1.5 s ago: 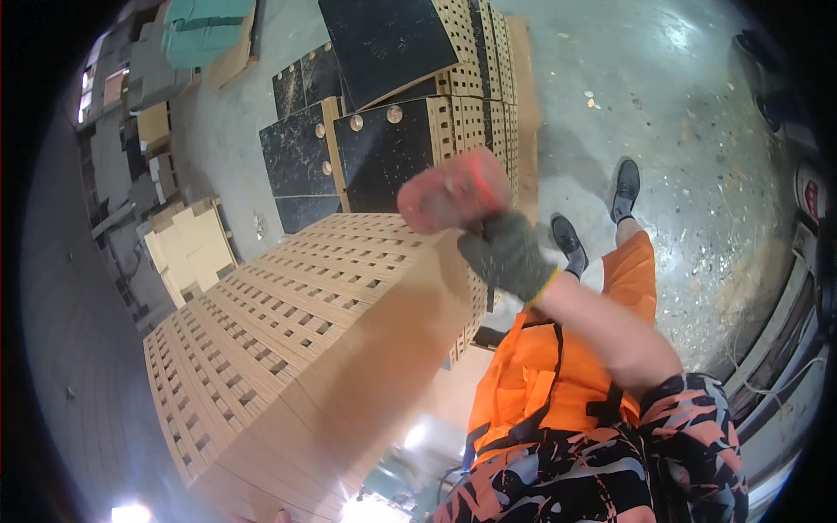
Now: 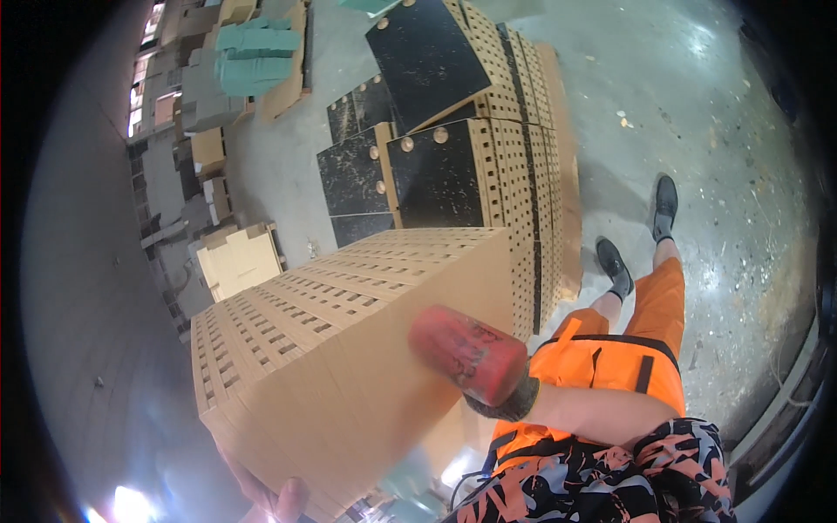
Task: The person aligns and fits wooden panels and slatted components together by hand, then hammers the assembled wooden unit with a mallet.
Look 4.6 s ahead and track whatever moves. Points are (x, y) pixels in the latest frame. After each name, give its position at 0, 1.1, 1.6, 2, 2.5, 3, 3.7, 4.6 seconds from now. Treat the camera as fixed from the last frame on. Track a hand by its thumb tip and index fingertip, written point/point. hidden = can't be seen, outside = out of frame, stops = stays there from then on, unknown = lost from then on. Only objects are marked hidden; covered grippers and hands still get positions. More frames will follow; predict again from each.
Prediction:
red rubber mallet: (468, 357) (422, 387) (396, 415) (360, 456) (343, 466) (388, 420) (401, 399) (314, 286)
left hand: (289, 487)/(223, 424) (301, 480)/(225, 418) (302, 478)/(223, 420) (303, 468)/(223, 417) (305, 459)/(224, 423) (295, 486)/(224, 421) (290, 497)/(229, 429) (298, 492)/(224, 448)
right hand: (460, 350)/(436, 322) (406, 406)/(383, 375) (388, 440)/(378, 415) (373, 458)/(357, 434) (361, 460)/(349, 444) (405, 430)/(397, 406) (416, 409)/(401, 380) (370, 293)/(358, 288)

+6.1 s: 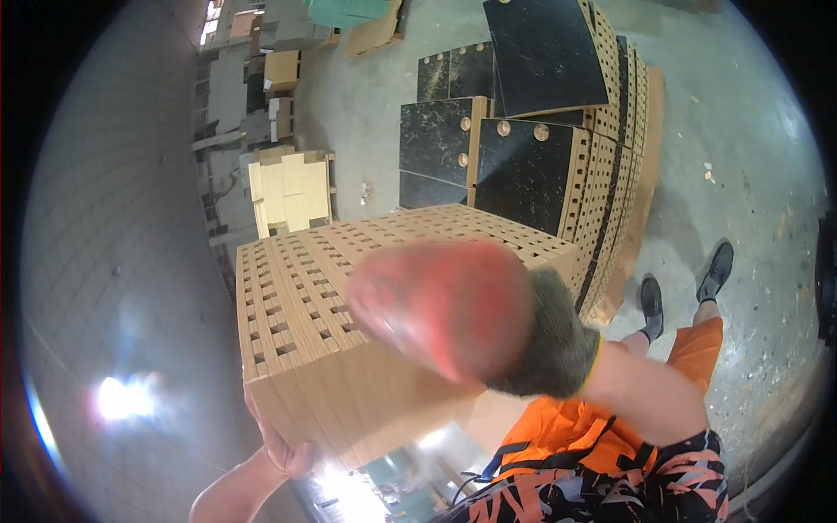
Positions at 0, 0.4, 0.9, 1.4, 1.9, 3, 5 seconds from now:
red rubber mallet: (442, 310) (437, 400) (366, 241) (326, 275) (337, 269) (275, 283) (464, 392)
right hand: (441, 353)/(414, 323) (448, 396)/(457, 374) (410, 314)/(405, 299) (389, 300)/(381, 278) (407, 296)/(405, 276) (360, 303)/(340, 281) (448, 385)/(430, 370)

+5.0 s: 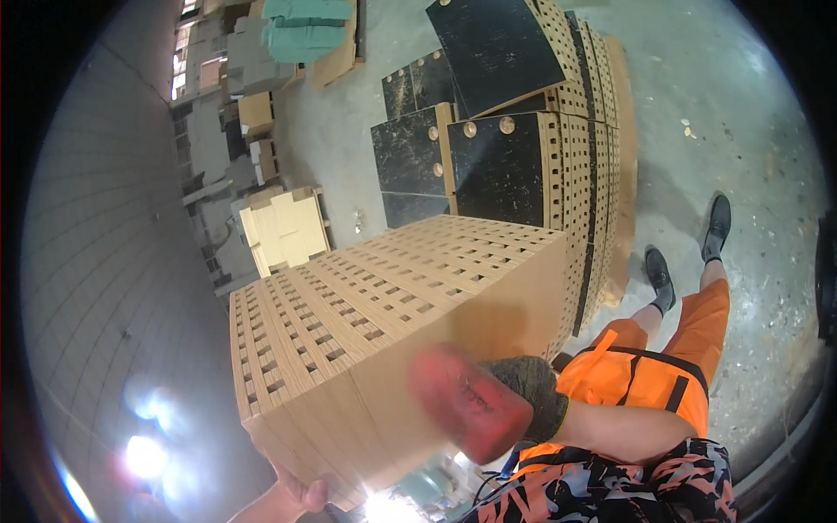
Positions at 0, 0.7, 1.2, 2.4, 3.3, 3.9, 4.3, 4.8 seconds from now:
red rubber mallet: (471, 403) (410, 444) (299, 302) (264, 310) (421, 439) (411, 457) (389, 458) (356, 481)
left hand: (328, 487)/(267, 417) (332, 484)/(269, 411) (329, 475)/(262, 405) (340, 469)/(264, 409) (332, 481)/(260, 407) (329, 478)/(273, 407) (333, 486)/(270, 407) (342, 462)/(254, 416)
right hand: (454, 397)/(431, 386) (423, 439)/(397, 409) (371, 322)/(383, 312) (342, 331)/(355, 317) (429, 439)/(426, 413) (422, 442)/(417, 422) (413, 451)/(409, 439) (384, 463)/(386, 453)

